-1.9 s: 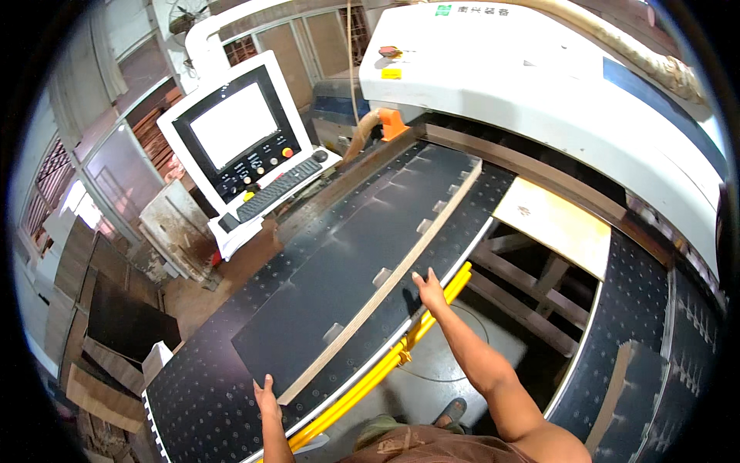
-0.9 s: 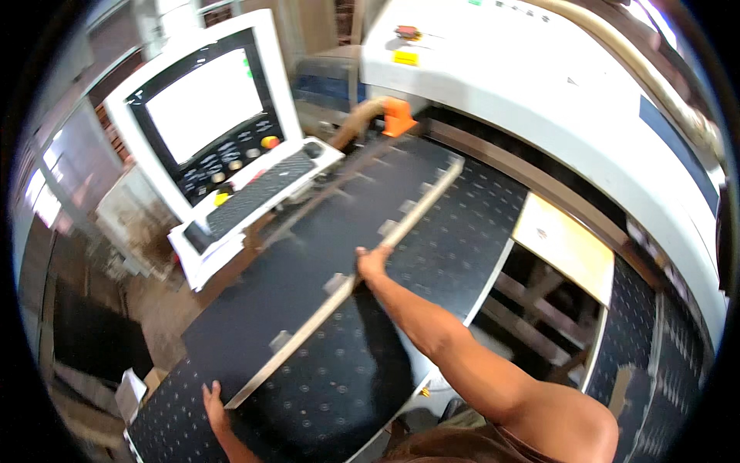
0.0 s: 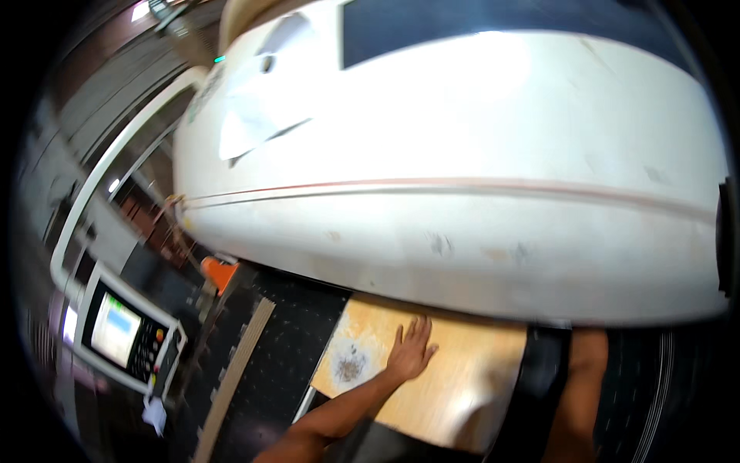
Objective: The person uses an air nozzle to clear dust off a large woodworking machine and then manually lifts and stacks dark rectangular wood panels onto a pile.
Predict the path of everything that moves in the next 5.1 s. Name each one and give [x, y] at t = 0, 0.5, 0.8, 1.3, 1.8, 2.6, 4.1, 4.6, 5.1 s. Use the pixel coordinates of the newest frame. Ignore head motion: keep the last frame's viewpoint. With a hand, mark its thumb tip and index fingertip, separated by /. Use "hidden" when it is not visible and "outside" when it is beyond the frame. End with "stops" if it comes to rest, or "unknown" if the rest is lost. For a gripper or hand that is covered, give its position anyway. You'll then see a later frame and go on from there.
long dark wood panel stack: hidden hidden [431, 305] [389, 378] [271, 428] [259, 458] stops
long narrow dark offcut strip: hidden hidden hidden [474, 333] [343, 422] outside hidden hidden hidden
left hand: [438, 346]/[429, 319] [448, 348]/[439, 323] [407, 330]/[388, 315] [409, 459]/[397, 426] [295, 462]/[285, 440] outside unknown
right hand: [589, 263]/[594, 263] [593, 242]/[596, 244] [585, 253]/[587, 254] [558, 356]/[558, 349] outside unknown

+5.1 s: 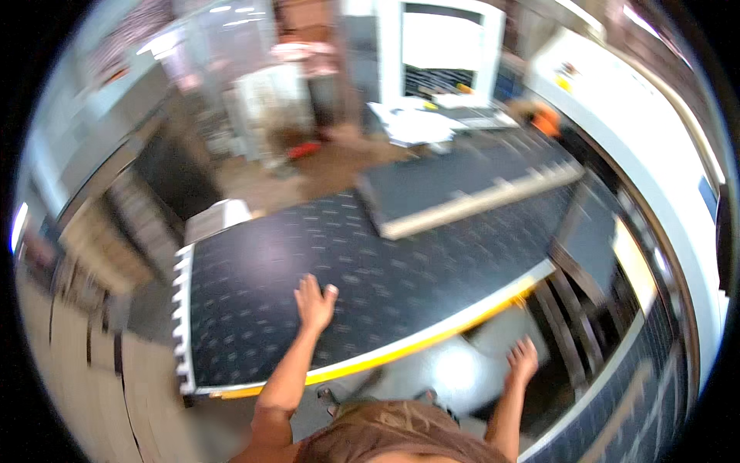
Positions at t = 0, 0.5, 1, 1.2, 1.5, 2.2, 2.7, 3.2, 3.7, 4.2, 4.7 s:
long dark wood panel stack: [474, 185] [470, 175] [498, 176] [508, 167] [509, 161] [523, 160] [530, 159] [532, 159] [537, 153] [534, 154] [541, 153]
long dark wood panel stack: [590, 237] [600, 226] [589, 218] [582, 207] [559, 208] [569, 200] [574, 195] [574, 198] [578, 197] [577, 196] [592, 193]
left hand: [332, 290]/[309, 278] [376, 221]/[359, 217] [445, 216]/[422, 215] [461, 208]/[439, 204] [478, 189]/[459, 188] [515, 179]/[500, 178] [527, 176]/[512, 173] [523, 182]/[504, 181] [539, 183]/[522, 181] [538, 184]/[518, 183] [548, 265]/[541, 254]
right hand: [530, 348]/[527, 340] [601, 290]/[603, 298] [576, 289]/[576, 292] [566, 280]/[563, 280] [599, 219]/[600, 224] [604, 203]/[607, 206] [606, 201]/[608, 205] [602, 200]/[603, 203] [619, 208]/[615, 212] [596, 211]/[598, 216] [575, 224]/[583, 230]

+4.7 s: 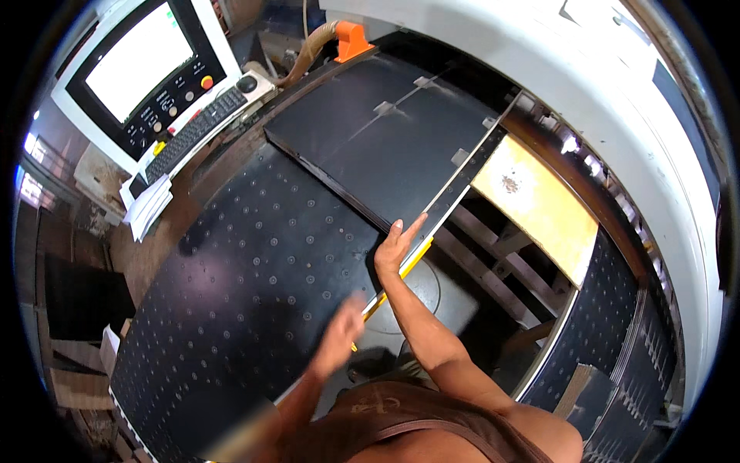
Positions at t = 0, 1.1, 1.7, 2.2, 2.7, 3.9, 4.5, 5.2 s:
long dark wood panel stack: [422, 145] [412, 142] [413, 139] [415, 136] [450, 107] hidden hidden hidden
yellow air nozzle with hose: [345, 346] [345, 346] [345, 346] [345, 346] hidden hidden [348, 349] [443, 384]
left hand: [355, 316]/[348, 293] [326, 359]/[318, 339] [291, 280]/[266, 263] [301, 270]/[279, 251] [349, 185]/[331, 167] [366, 141]/[348, 125] [294, 231]/[279, 209] [230, 384]/[206, 371]
right hand: [396, 221]/[422, 213] [398, 217]/[423, 209] [398, 221]/[412, 214] [405, 212]/[415, 208] [476, 137]/[480, 139] [467, 147]/[478, 136] [351, 356]/[350, 346] [442, 369]/[439, 368]

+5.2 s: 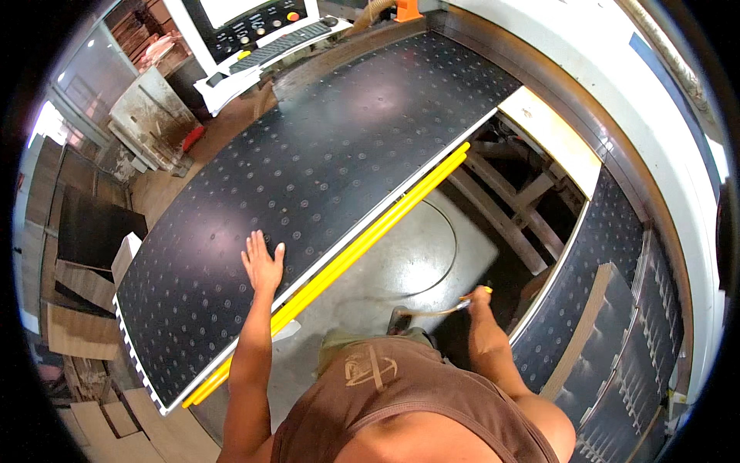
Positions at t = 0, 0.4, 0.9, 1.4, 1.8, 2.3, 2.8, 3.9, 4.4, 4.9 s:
yellow air nozzle with hose: [481, 293] [318, 319] [307, 341] [307, 331] [291, 336] [315, 339] [317, 298] [498, 231] [411, 156] [466, 143]
left hand: [282, 246]/[259, 231] [339, 320]/[326, 290] [320, 338]/[311, 334] [329, 308]/[314, 324] [310, 293]/[313, 313] [326, 291]/[322, 315] [322, 273]/[321, 292] [341, 290]/[333, 293] [327, 281]/[318, 266] [332, 283]/[316, 255]
right hand: [478, 285]/[475, 286] [322, 298]/[324, 287] [418, 291]/[417, 273] [441, 268]/[442, 268] [408, 263]/[412, 259] [409, 269]/[412, 259] [403, 284]/[398, 259] [486, 220]/[509, 221] [417, 163]/[430, 160] [489, 150]/[490, 159]

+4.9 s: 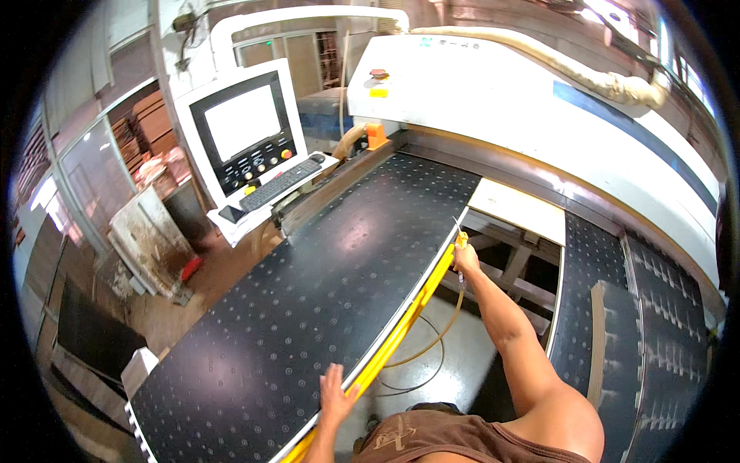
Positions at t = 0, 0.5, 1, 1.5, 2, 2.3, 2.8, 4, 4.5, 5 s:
yellow air nozzle with hose: [461, 241] [489, 226] [534, 227] [442, 285] [451, 274] hidden hidden hidden hidden hidden
short dark offcut block: hidden hidden hidden hidden hidden [450, 163] [443, 168] [414, 164] [410, 178] [417, 187]
left hand: [374, 384]/[355, 363] [401, 368]/[388, 352] [377, 384]/[355, 376] [377, 388]/[356, 379] [435, 266]/[422, 250] [441, 233]/[424, 223] [438, 234]/[423, 221] [442, 239]/[425, 229] [414, 189]/[396, 190] [420, 190]/[412, 194]
right hand: [479, 241]/[482, 249] [476, 236]/[481, 237] [523, 230]/[525, 239] [427, 296]/[425, 300] [497, 196]/[499, 197] [496, 169]/[498, 172] [482, 173]/[486, 177] [439, 159]/[450, 160] [427, 166]/[427, 172] [438, 190]/[442, 191]

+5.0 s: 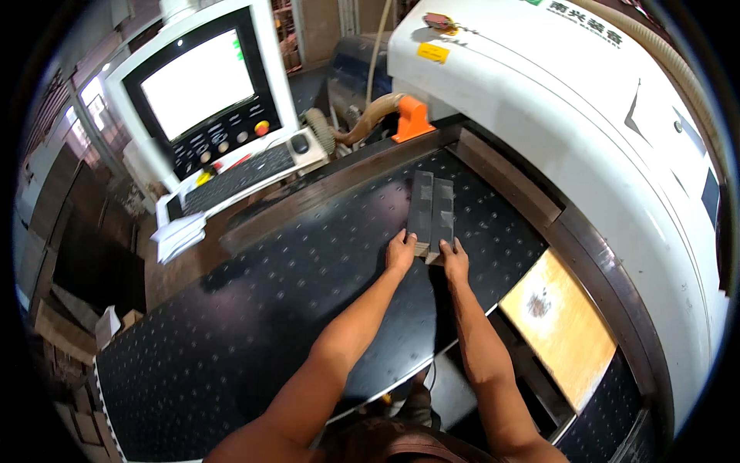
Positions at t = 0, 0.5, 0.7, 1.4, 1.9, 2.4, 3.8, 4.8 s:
yellow air nozzle with hose: hidden hidden hidden hidden hidden hidden [490, 323] [386, 370]
short dark offcut block: [421, 212] [308, 348] [259, 406] outside outside hidden hidden hidden
short dark offcut block: [442, 220] [325, 364] [272, 415] [52, 362] hidden hidden hidden hidden
left hand: [414, 233]/[403, 229] [298, 399]/[289, 385] [266, 447]/[264, 437] outside outside unknown
right hand: [443, 241]/[453, 238] [335, 398]/[345, 390] [296, 440]/[307, 425] [59, 376]/[64, 366] outside outside/[239, 459] [480, 329]/[471, 338] [378, 372]/[379, 370]

